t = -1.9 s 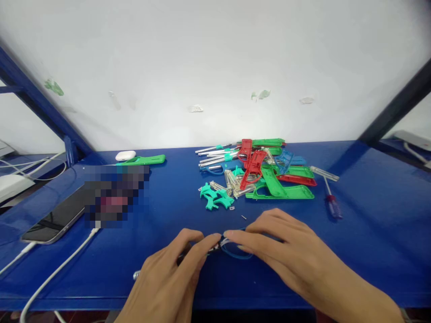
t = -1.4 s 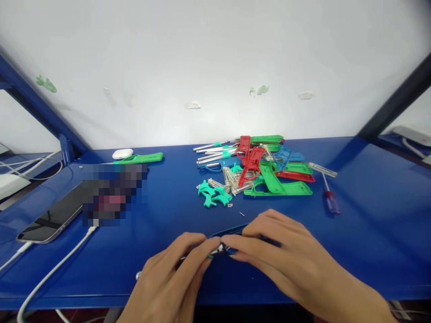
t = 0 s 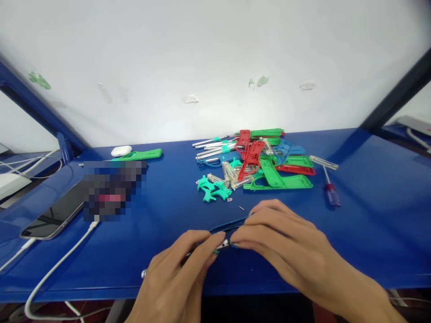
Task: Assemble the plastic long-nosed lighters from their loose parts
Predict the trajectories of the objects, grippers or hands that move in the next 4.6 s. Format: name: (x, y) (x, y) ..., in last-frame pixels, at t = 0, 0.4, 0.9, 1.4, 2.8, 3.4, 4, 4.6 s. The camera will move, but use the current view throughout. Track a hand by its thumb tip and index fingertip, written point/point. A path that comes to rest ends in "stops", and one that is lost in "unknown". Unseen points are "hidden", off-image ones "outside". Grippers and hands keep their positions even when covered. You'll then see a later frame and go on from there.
blue lighter shell half: (239, 225) (236, 230) (239, 240) stops
metal lighter nozzle with teal collar and wires: (190, 254) (186, 253) (181, 246) (180, 245) (183, 244) (184, 248) stops
left hand: (199, 253)/(221, 236) (196, 251)/(216, 233) (194, 243)/(215, 230) (183, 246)/(211, 232) (194, 239)/(208, 226) (198, 246)/(213, 235) (195, 247)/(215, 232) (190, 249)/(214, 234)
right hand: (249, 240)/(234, 244) (254, 236)/(226, 242) (246, 234)/(222, 236) (244, 239)/(214, 232) (250, 235)/(213, 230) (261, 237)/(213, 231) (246, 236)/(214, 234) (232, 248)/(215, 233)

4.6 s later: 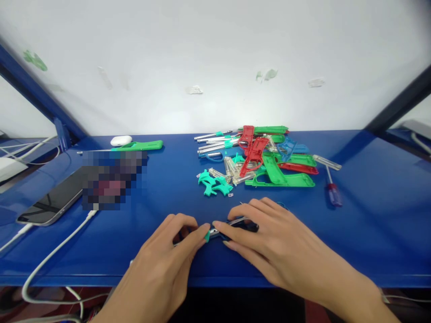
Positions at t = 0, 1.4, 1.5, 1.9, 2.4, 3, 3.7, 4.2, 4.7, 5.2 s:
blue lighter shell half: (239, 238) (245, 235) (244, 235) (245, 235) stops
metal lighter nozzle with teal collar and wires: (182, 243) (180, 234) (180, 234) (182, 234) (185, 233) (185, 234) (142, 246) stops
teal plastic trigger: hidden hidden hidden hidden hidden hidden (206, 181) (204, 196) (220, 204) (239, 217)
teal plastic trigger: hidden hidden hidden hidden hidden hidden (209, 191) (229, 208) stops
left hand: (189, 241)/(215, 228) (188, 241)/(211, 234) (189, 242)/(210, 233) (213, 230)/(224, 223) (216, 228)/(231, 227) (212, 229)/(231, 227) (203, 194)/(212, 189) (205, 199)/(212, 192) (217, 197)/(232, 201) (233, 215)/(237, 210)
right hand: (232, 242)/(215, 226) (257, 231)/(244, 220) (255, 232)/(244, 223) (255, 225)/(249, 226) (262, 226)/(251, 227) (267, 229)/(256, 229) (267, 230)/(249, 229) (269, 230)/(247, 231) stops

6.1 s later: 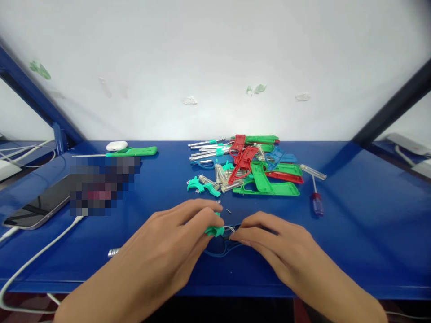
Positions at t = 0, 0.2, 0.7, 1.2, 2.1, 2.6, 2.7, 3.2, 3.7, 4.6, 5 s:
blue lighter shell half: (231, 243) (231, 242) (231, 242) (232, 242) (233, 243) (234, 242) (234, 242) (230, 241) (233, 240) (237, 240) (237, 235)
metal lighter nozzle with teal collar and wires: (114, 252) (114, 252) (114, 252) (114, 252) (114, 252) (114, 252) (114, 252) (114, 252) (135, 246) (139, 245) (157, 241)
teal plastic trigger: (215, 231) (218, 230) (219, 233) (222, 237) (221, 237) (223, 239) (223, 240) (220, 241) (223, 246) (227, 242) (226, 239)
left hand: (209, 233)/(225, 230) (209, 234)/(221, 234) (214, 239)/(225, 230) (216, 241)/(224, 239) (176, 248)/(222, 236) (178, 248)/(226, 228) (183, 246)/(225, 230) (190, 246)/(215, 239) (201, 242)/(219, 243) (192, 242)/(224, 233) (191, 242)/(224, 231)
right hand: (252, 239)/(227, 240) (251, 238)/(228, 239) (250, 239)/(228, 240) (252, 238)/(228, 241) (251, 239)/(228, 229) (260, 239)/(231, 236) (259, 239)/(229, 236) (252, 240)/(228, 240) (253, 241)/(230, 248) (255, 237)/(242, 251) (257, 235)/(236, 245)

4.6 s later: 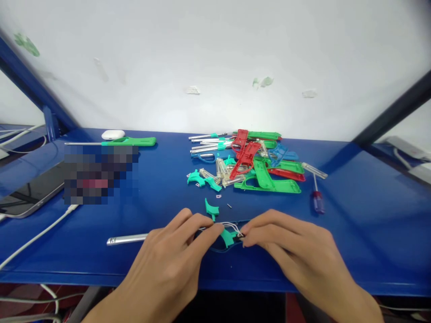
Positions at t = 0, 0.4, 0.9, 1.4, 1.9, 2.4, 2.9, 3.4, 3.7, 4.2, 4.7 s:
metal lighter nozzle with teal collar and wires: (138, 238) (157, 234) (168, 232) (168, 232) (169, 232) (169, 235) stops
left hand: (192, 236)/(226, 228) (191, 235)/(226, 226) (189, 233)/(228, 225) (193, 230)/(224, 224) (207, 232)/(229, 222) (191, 228)/(224, 223) (191, 228)/(222, 224) (195, 229)/(222, 228) (189, 229)/(226, 229) (198, 231)/(224, 225) (195, 227)/(223, 224)
right hand: (258, 232)/(245, 246) (259, 231)/(238, 240) (257, 230)/(237, 237) (257, 227)/(236, 233) (260, 228)/(236, 234) (259, 227)/(235, 235) (260, 229)/(239, 235) (261, 230)/(242, 235) (259, 229)/(240, 234) (258, 231)/(237, 235) (258, 232)/(237, 237)

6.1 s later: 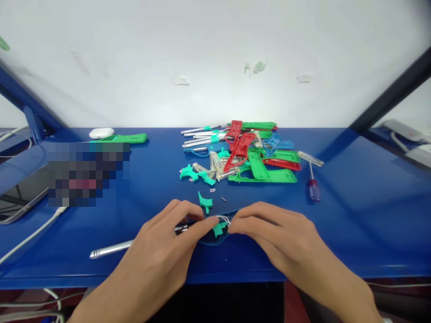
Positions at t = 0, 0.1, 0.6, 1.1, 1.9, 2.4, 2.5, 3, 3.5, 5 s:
metal lighter nozzle with teal collar and wires: (155, 237) (155, 237) (154, 240) (151, 239) (150, 240) (150, 239) (151, 239) (151, 240) (151, 242) (148, 246)
left hand: (187, 228)/(222, 219) (186, 227)/(222, 221) (180, 226)/(218, 221) (177, 231)/(217, 224) (177, 232)/(216, 223) (181, 229)/(219, 222) (181, 230)/(220, 220) (178, 232)/(220, 221) (183, 233)/(221, 224) (190, 234)/(219, 230)
right hand: (254, 224)/(227, 231) (252, 224)/(228, 232) (247, 225)/(226, 231) (246, 217)/(230, 222) (239, 213)/(227, 216) (244, 207)/(225, 208) (242, 207)/(225, 209) (244, 227)/(235, 229) (243, 225)/(234, 233) (239, 226)/(228, 237)

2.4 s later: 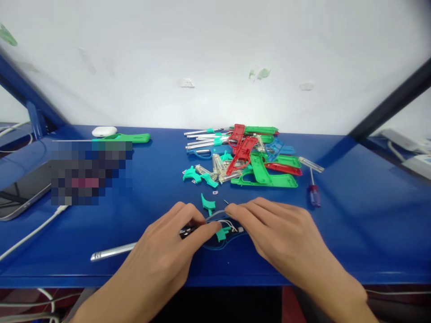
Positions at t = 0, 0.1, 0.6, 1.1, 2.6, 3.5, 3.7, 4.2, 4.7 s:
metal lighter nozzle with teal collar and wires: (155, 240) (156, 240) (155, 240) (156, 243) (152, 246) (152, 247) (151, 249) (151, 247) (147, 253)
left hand: (185, 230)/(223, 224) (185, 231)/(224, 223) (181, 233)/(224, 224) (187, 235)/(226, 227) (193, 235)/(222, 232) (192, 234)/(220, 234) (194, 235)/(222, 231) (201, 237)/(223, 232) (201, 243)/(218, 234)
right hand: (248, 210)/(229, 211) (246, 210)/(229, 212) (247, 230)/(239, 232) (247, 228)/(237, 236) (243, 229)/(233, 240) (243, 233)/(231, 243) (243, 231)/(234, 242) (247, 240)/(230, 240) (247, 252)/(227, 243)

